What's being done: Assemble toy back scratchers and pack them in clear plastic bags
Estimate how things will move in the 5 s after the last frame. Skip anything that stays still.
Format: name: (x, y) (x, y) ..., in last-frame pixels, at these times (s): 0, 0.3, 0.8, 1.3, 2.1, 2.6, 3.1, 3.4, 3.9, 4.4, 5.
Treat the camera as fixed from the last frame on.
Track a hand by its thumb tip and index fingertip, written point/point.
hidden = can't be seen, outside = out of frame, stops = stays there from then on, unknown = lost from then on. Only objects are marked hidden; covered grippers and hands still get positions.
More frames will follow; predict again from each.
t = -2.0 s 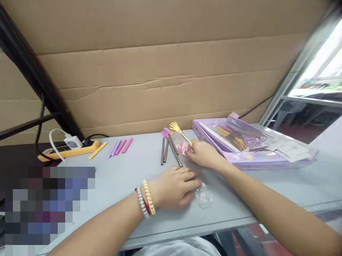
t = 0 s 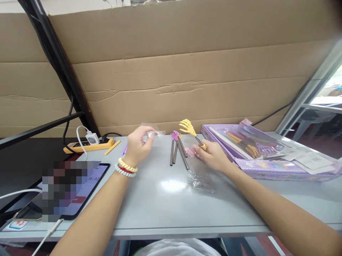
yellow back scratcher: (197, 139) (197, 142) (196, 139) (200, 138) (193, 145) (193, 145) (194, 146) (194, 147) (183, 147) (182, 147) (170, 145)
clear plastic bag: (155, 133) (172, 151) (178, 148) (177, 145) (159, 130) (163, 131) (166, 138) (165, 139) (157, 134) (163, 133) (152, 134)
left hand: (152, 133)/(153, 133) (180, 168)/(184, 168) (184, 158)/(182, 146) (184, 149)/(181, 148) (164, 132)/(158, 133) (167, 133)/(161, 136) (178, 141)/(183, 140) (175, 137)/(182, 143) (170, 134)/(171, 139) (182, 145)/(182, 147) (159, 130)/(159, 134)
right hand: (193, 146)/(204, 152) (188, 156)/(198, 161) (187, 156)/(200, 156) (187, 154)/(203, 155) (189, 147)/(204, 154) (190, 147)/(205, 154) (189, 148)/(203, 156) (189, 150)/(200, 156) (190, 156)/(193, 154) (187, 156)/(191, 149) (190, 169)/(182, 152)

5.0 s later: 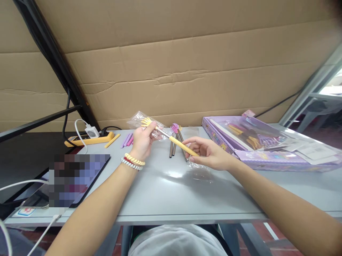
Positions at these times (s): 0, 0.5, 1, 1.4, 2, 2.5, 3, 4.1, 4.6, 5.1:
yellow back scratcher: (169, 137) (170, 136) (168, 133) (171, 129) (172, 129) (174, 129) (168, 125) (172, 124) (177, 127) (178, 127)
clear plastic bag: (150, 126) (152, 120) (157, 123) (167, 123) (170, 124) (173, 124) (166, 120) (168, 115) (174, 118) (175, 115)
left hand: (158, 122)/(158, 127) (176, 134)/(177, 141) (180, 138)/(179, 145) (190, 146)/(186, 154) (190, 146)/(186, 155) (190, 147)/(186, 155) (185, 141)/(179, 150) (191, 144)/(187, 150) (191, 148)/(191, 157) (191, 165)/(190, 159)
right hand: (189, 160)/(181, 144) (187, 163)/(189, 150) (187, 155)/(193, 156) (185, 158)/(195, 157) (184, 156)/(190, 158) (183, 156)/(193, 158) (184, 161)/(189, 159) (187, 157)/(180, 161) (189, 155)/(184, 162) (184, 157)/(190, 140)

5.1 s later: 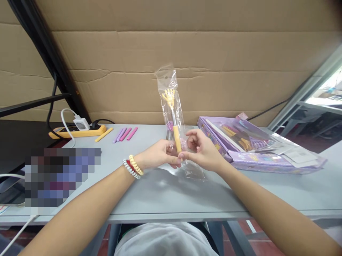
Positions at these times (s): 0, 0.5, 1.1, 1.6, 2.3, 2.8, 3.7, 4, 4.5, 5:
yellow back scratcher: (175, 124) (174, 125) (177, 119) (176, 111) (167, 124) (163, 133) (163, 138) stops
clear plastic bag: (173, 112) (170, 115) (176, 103) (180, 103) (173, 121) (167, 132) (167, 138) stops
pink label card: hidden hidden hidden hidden hidden (193, 146) (193, 146) (193, 146) (189, 144) (192, 139)
left hand: (186, 164)/(184, 158) (190, 156)/(188, 151) (188, 154)/(184, 147) (168, 137)/(171, 131) (147, 131)/(150, 130) (144, 139)/(146, 139) (144, 142)/(145, 142) stops
right hand: (179, 155)/(186, 139) (180, 149)/(184, 148) (180, 148)/(187, 152) (192, 131)/(192, 139) (192, 148)/(195, 143) (195, 149)/(197, 143) (198, 149)/(199, 147) (197, 149)/(198, 146) (191, 148)/(190, 149) (190, 141)/(188, 144)

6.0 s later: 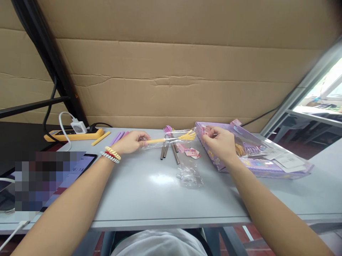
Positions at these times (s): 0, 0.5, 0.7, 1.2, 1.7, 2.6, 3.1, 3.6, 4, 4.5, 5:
pink label card: (208, 132) (207, 131) (207, 130) (208, 131) (210, 130) (207, 134) (209, 131) (209, 133) (204, 137) (201, 136) (200, 140)
right hand: (205, 137)/(210, 141) (205, 134)/(214, 137) (204, 134)/(210, 128) (206, 132)/(206, 133) (209, 132)/(206, 125) (206, 137)/(203, 123) (206, 133)/(206, 126) (202, 132)/(205, 133) (201, 139)/(197, 135) (203, 138)/(202, 137) (201, 140)/(199, 138)

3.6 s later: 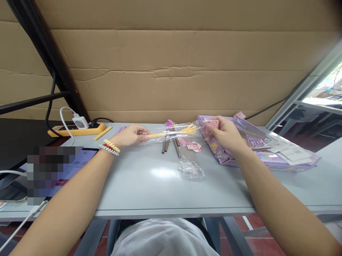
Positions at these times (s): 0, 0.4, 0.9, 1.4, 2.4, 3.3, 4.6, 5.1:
yellow back scratcher: (170, 133) (169, 134) (168, 134) (168, 135) (169, 134) (173, 134) (226, 111) (229, 122)
clear plastic bag: (173, 133) (172, 134) (173, 133) (173, 134) (173, 133) (177, 133) (226, 111) (230, 123)
pink label card: (212, 126) (205, 130) (203, 129) (202, 132) (201, 130) (206, 126) hidden hidden
left hand: (150, 138)/(149, 139) (150, 138)/(148, 139) (149, 138)/(147, 139) (149, 140)/(147, 139) (150, 138)/(148, 139) (153, 138)/(153, 139) (168, 130)/(167, 130) (171, 137)/(170, 135)
right hand: (204, 125)/(207, 125) (203, 132)/(199, 128) (205, 131)/(204, 130) (203, 133)/(201, 131) (206, 129)/(201, 128) (202, 126)/(213, 113) (213, 108)/(204, 105) (216, 124)/(218, 124)

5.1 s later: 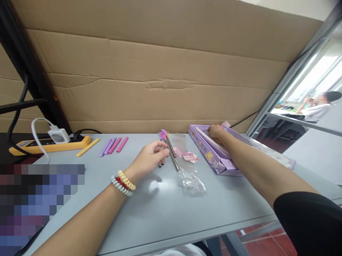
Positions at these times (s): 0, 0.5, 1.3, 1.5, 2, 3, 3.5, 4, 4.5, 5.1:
yellow back scratcher: (223, 133) (227, 144) stops
clear plastic bag: (223, 133) (228, 144) stops
pink back scratcher: (170, 151) (170, 151) (169, 148) (169, 148) (166, 145) (172, 133) (183, 129) (184, 139) (181, 141) (178, 146)
left hand: (170, 150)/(167, 147) (164, 158)/(164, 156) (158, 162)/(156, 163) (158, 163)/(156, 163) (164, 157)/(163, 164) (191, 202)/(186, 186) (170, 178)/(177, 170) (176, 165)/(170, 167) (156, 151)/(153, 157) (165, 151)/(149, 162)
right hand: (207, 133)/(208, 133) (198, 126)/(199, 123) (169, 158)/(176, 163) (171, 157)/(176, 163) (169, 153)/(176, 160) (176, 140)/(177, 148) (180, 140)/(184, 142) (170, 159)/(174, 157) (196, 127)/(190, 136) (190, 137)/(186, 153)

